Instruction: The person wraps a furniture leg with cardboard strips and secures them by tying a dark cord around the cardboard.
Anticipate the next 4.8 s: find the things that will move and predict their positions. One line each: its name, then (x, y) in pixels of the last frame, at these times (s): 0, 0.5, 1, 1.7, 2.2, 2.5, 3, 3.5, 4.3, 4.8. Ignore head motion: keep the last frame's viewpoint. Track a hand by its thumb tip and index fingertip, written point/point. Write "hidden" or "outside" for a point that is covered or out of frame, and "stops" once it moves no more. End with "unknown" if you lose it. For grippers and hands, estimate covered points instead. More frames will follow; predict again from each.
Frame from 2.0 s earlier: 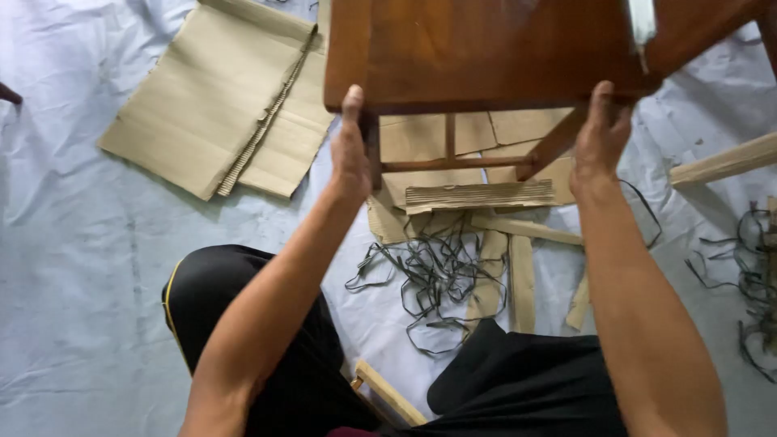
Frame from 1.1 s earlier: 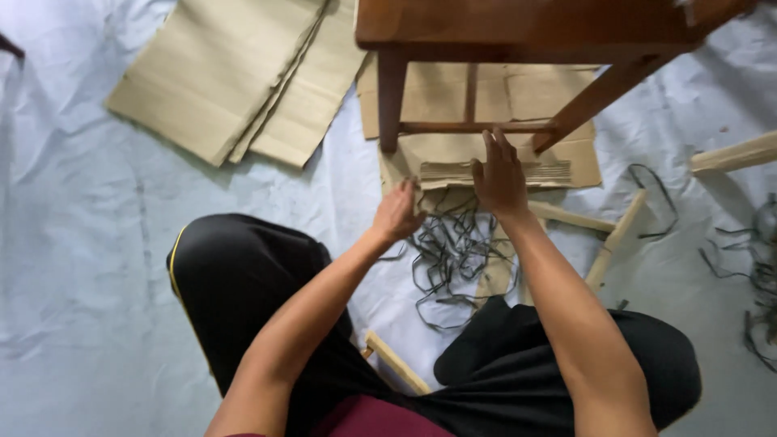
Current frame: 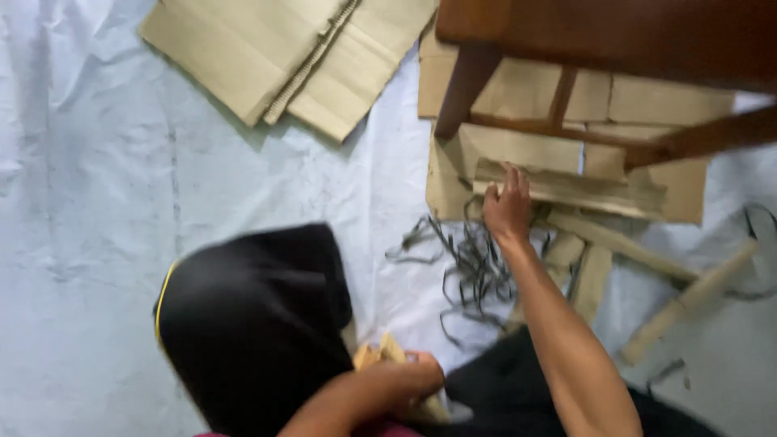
folded corrugated cardboard strip: (568, 191) (578, 160) (567, 181) (480, 152) (489, 172) (466, 124) (477, 109) (454, 100) (537, 141) (478, 151)
small pale wooden stool: (391, 359) hidden hidden (333, 357) stops
dark cord: hidden hidden hidden hidden hidden hidden hidden (514, 243) (537, 194) (543, 157)
right hand: (492, 187)/(499, 165) (489, 186)/(498, 165) (541, 216)/(544, 207) (510, 197)/(516, 191) (541, 181)/(547, 170) (521, 133)/(523, 134) (565, 201)/(568, 204) (515, 239)/(522, 240) (571, 138)/(568, 135) (548, 137)/(542, 139)

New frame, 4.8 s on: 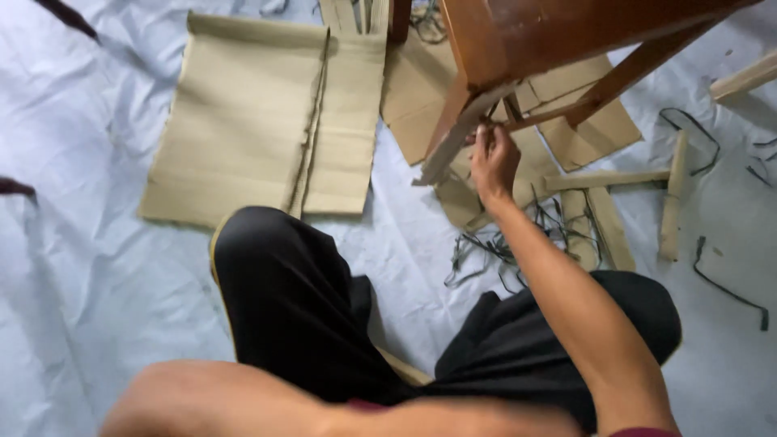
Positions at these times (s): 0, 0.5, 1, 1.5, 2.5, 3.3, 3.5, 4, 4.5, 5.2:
folded corrugated cardboard strip: (458, 136) (472, 127) (469, 149) (478, 138) (473, 137) (464, 148) (465, 148) (475, 140) stops
dark cord: (482, 140) (481, 149) (544, 147) (523, 121) (494, 170) (504, 132) (499, 120) (469, 115) stops
left hand: (551, 417)/(586, 399) (481, 120)/(462, 97) (464, 119)/(463, 109) (473, 118)/(458, 107) (476, 120)/(466, 79) (474, 84)/(481, 94) (455, 81)/(462, 91) (451, 122)/(453, 120) (455, 143)/(459, 135) (455, 131)/(464, 119)
right hand: (478, 125)/(474, 130) (478, 147)/(481, 137) (541, 143)/(537, 140) (526, 109)/(524, 103) (482, 124)/(494, 106) (487, 118)/(490, 99) (489, 117)/(511, 98) (495, 125)/(497, 119) (488, 130)/(489, 122) (471, 135)/(466, 125)

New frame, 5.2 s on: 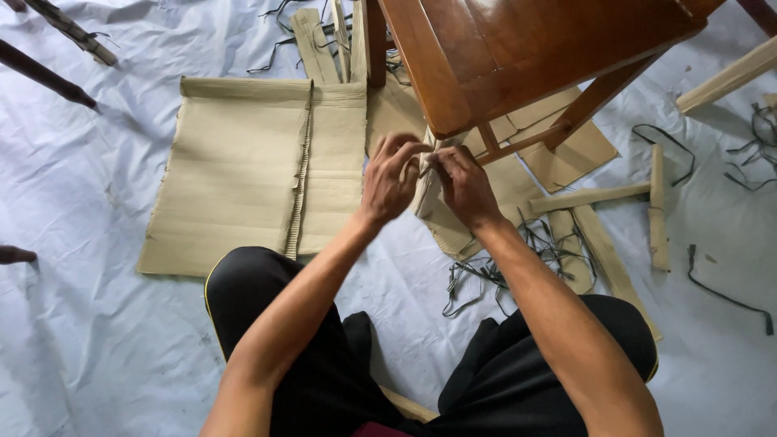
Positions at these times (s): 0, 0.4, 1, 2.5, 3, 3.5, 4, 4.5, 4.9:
left hand: (417, 164)/(424, 153) (431, 154)/(425, 153) (428, 153)/(433, 159) (428, 148)/(423, 149) (427, 152)/(435, 162) (425, 154)/(425, 156) (430, 162)/(429, 153) (415, 151)/(413, 148) (409, 160)/(404, 148)
right hand: (434, 166)/(429, 157) (444, 167)/(436, 153) (438, 168)/(436, 156) (451, 152)/(445, 157) (432, 169)/(423, 175) (435, 159)/(430, 162) (441, 155)/(433, 158) (462, 163)/(453, 162) (483, 239)/(484, 238)

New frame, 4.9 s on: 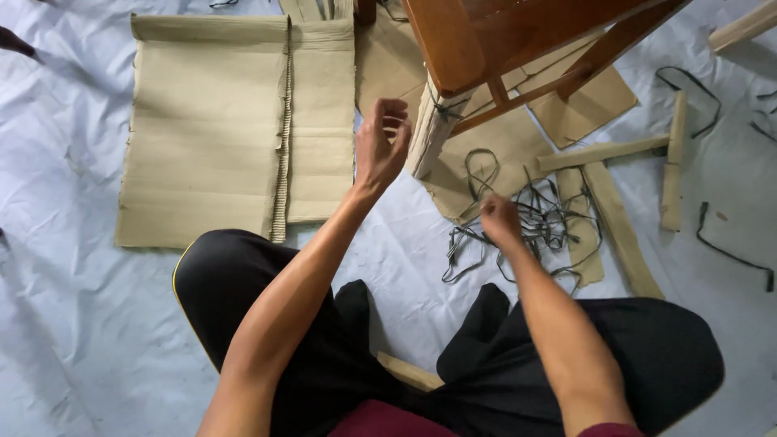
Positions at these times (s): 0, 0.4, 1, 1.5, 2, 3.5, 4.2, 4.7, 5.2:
dark cord: (481, 176) (480, 157) (478, 154) (471, 115) (459, 100) (405, 122) (417, 115) (421, 120) (445, 120)
left hand: (408, 121)/(402, 107) (402, 132)/(398, 120) (388, 113)/(385, 99) (374, 106)/(375, 86) (421, 65)/(426, 55) (427, 159)/(422, 161) (410, 115)/(419, 105) (422, 120)/(424, 136) (397, 101)/(406, 108)
right hand: (485, 202)/(486, 201) (465, 203)/(471, 191) (487, 129)/(489, 130) (502, 78)/(495, 76) (482, 86)/(479, 82) (429, 124)/(426, 114) (420, 130)/(423, 125) (427, 134)/(430, 128) (469, 125)/(466, 135)

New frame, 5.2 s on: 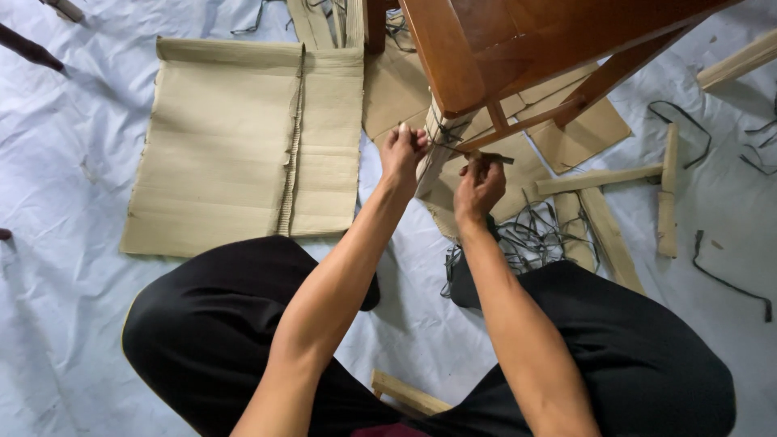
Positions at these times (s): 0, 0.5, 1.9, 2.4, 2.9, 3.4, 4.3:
dark cord: hidden hidden hidden hidden hidden (474, 239) (431, 220)
left hand: (405, 125)/(414, 132) (407, 124)/(415, 135) (429, 147)/(426, 150) (436, 157)/(432, 150) (421, 142)/(413, 140) (422, 145)/(416, 142) (421, 208)/(414, 207)
right hand: (474, 152)/(471, 161) (447, 157)/(462, 147) (441, 157)/(434, 160) (445, 153)/(438, 156) (455, 148)/(444, 160) (476, 209)/(477, 214) (409, 236)/(421, 211)

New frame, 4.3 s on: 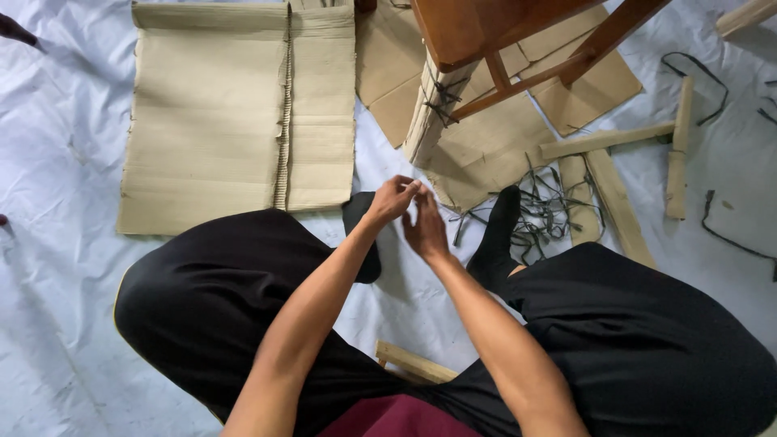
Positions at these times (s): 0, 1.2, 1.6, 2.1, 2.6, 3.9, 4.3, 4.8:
dark cord: (427, 194) (444, 127) (419, 135) (417, 153) (401, 142) (419, 139) (433, 146) (420, 141)
left hand: (416, 182)/(409, 181) (404, 101)/(406, 62) (397, 119)/(398, 123) (408, 165)/(411, 167) (415, 175)/(408, 176) (397, 137)/(402, 139) (385, 127)/(387, 129) (384, 125)/(388, 128)
right hand: (405, 212)/(416, 185) (454, 100)/(449, 92) (451, 121)/(452, 125) (422, 154)/(425, 152) (414, 149)/(413, 139) (436, 151)/(437, 151) (467, 154)/(466, 161) (429, 145)/(431, 145)

